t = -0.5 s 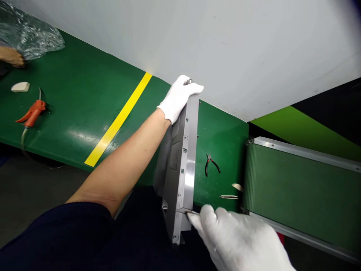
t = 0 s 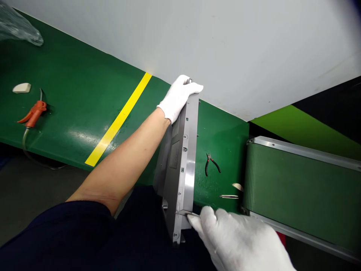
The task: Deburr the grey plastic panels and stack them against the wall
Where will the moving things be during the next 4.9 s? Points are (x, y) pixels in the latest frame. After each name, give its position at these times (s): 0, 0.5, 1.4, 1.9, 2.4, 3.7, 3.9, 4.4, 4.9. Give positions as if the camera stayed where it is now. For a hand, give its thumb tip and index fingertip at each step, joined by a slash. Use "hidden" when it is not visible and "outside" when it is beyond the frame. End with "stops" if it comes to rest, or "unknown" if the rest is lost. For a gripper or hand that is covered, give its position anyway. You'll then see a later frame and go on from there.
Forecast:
grey plastic panel: (179, 166) (178, 163) (176, 162) (176, 161) (177, 164) (176, 162) (175, 156) stops
silver utility knife: (190, 214) (206, 200) (193, 180) (190, 198) (228, 176) (194, 100) (189, 91) (186, 94) (187, 94)
left hand: (203, 88)/(189, 88) (200, 87)/(189, 86) (197, 87)/(185, 86) (196, 87)/(184, 86) (197, 86)/(185, 87) (195, 68)/(182, 88) (189, 63)/(179, 85) (189, 67)/(179, 86) (189, 70)/(177, 86)
right hand: (202, 219)/(213, 233) (196, 205)/(204, 218) (167, 193)/(191, 193) (159, 217)/(175, 204) (231, 170)/(218, 179) (194, 94)/(207, 116) (188, 84)/(200, 108) (186, 92)/(200, 108) (185, 93)/(202, 107)

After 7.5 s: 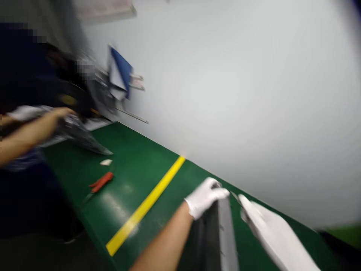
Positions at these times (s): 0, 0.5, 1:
grey plastic panel: (219, 237) (201, 186) (208, 249)
silver utility knife: (239, 200) (238, 229) outside
left hand: (229, 191)/(219, 189) (216, 197)/(203, 188) (197, 155)/(201, 167)
right hand: (220, 188)/(226, 207) (185, 185)/(201, 185) outside

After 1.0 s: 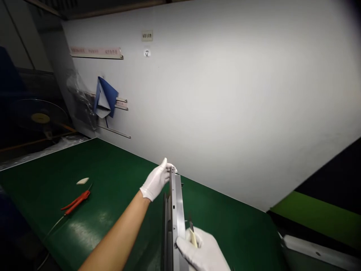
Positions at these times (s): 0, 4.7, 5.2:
grey plastic panel: (175, 222) (171, 157) (171, 157)

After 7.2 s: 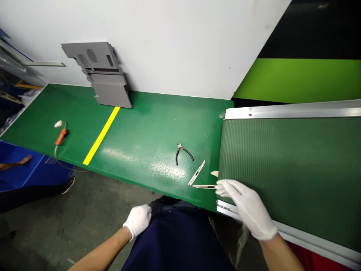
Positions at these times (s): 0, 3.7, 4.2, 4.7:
grey plastic panel: hidden hidden (124, 163) (127, 155)
left hand: (148, 211)/(152, 212) (132, 147)/(139, 152) unknown

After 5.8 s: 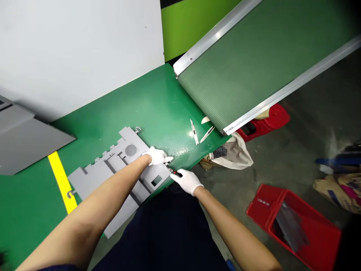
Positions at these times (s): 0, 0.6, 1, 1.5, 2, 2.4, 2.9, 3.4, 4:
black-handled cutting pliers: (174, 172) (176, 172) (173, 169) (172, 168) (172, 169) (173, 169) (178, 166) (144, 141) (144, 140)
left hand: (174, 158)/(161, 163) (174, 159)/(162, 164) (174, 158)/(162, 164) (173, 158)/(163, 164) (173, 161)/(167, 164) (174, 164)/(167, 164) (146, 138)/(145, 140) (109, 137)/(112, 135) (113, 128)/(115, 126)
right hand: (171, 175)/(175, 177) (171, 174)/(176, 177) (170, 171)/(176, 175) (170, 169)/(176, 175) (170, 171)/(177, 175) (170, 172)/(177, 176) (176, 164)/(180, 174) (140, 139)/(149, 148) (138, 137)/(148, 147)

